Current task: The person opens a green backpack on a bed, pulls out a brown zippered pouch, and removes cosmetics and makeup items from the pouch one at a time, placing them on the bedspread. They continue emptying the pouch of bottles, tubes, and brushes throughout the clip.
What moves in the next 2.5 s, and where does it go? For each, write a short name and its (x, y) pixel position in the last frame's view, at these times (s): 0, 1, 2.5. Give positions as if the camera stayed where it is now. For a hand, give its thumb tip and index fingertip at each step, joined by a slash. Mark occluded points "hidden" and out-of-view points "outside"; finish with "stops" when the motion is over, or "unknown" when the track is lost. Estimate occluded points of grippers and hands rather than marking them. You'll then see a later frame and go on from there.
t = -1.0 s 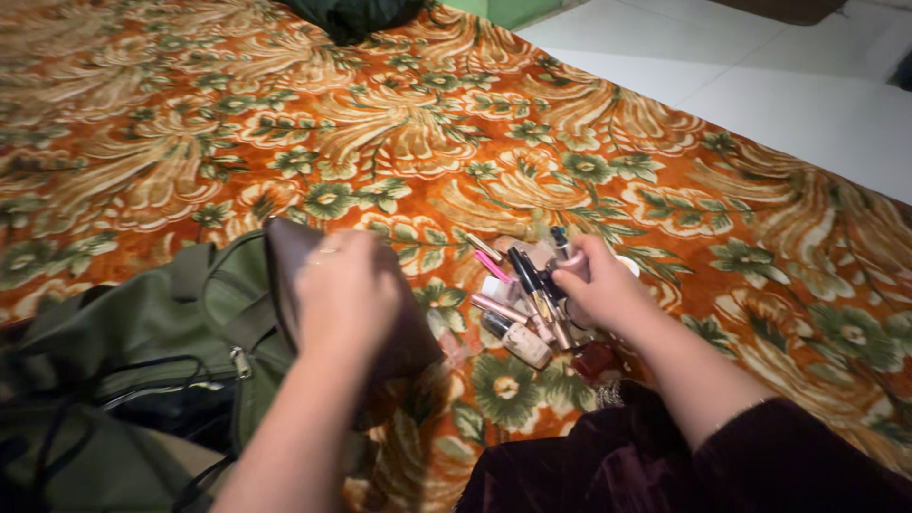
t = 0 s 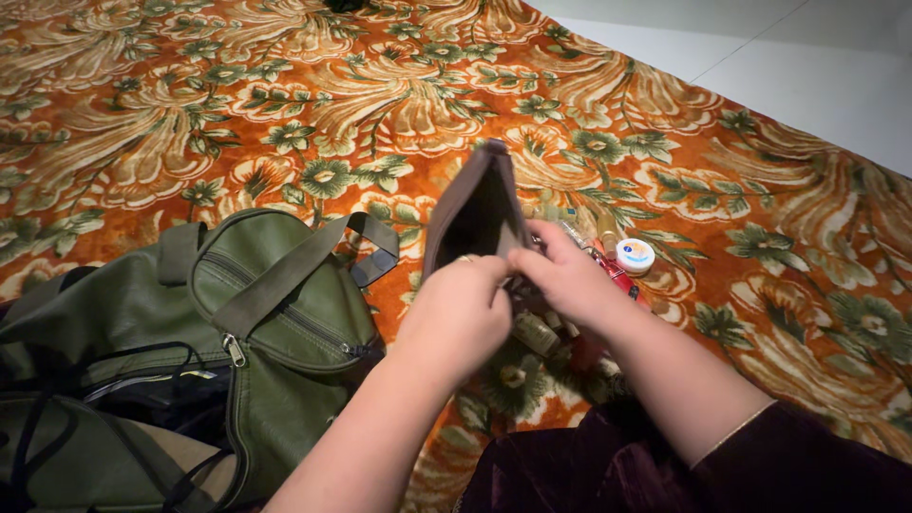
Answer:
brown zippered pouch: (475, 228) (543, 311) (418, 241)
left hand: (493, 286)/(506, 267) (533, 325)/(518, 266) (398, 243)/(373, 221)
right hand: (513, 252)/(513, 226) (489, 355)/(478, 331) (528, 247)/(534, 218)

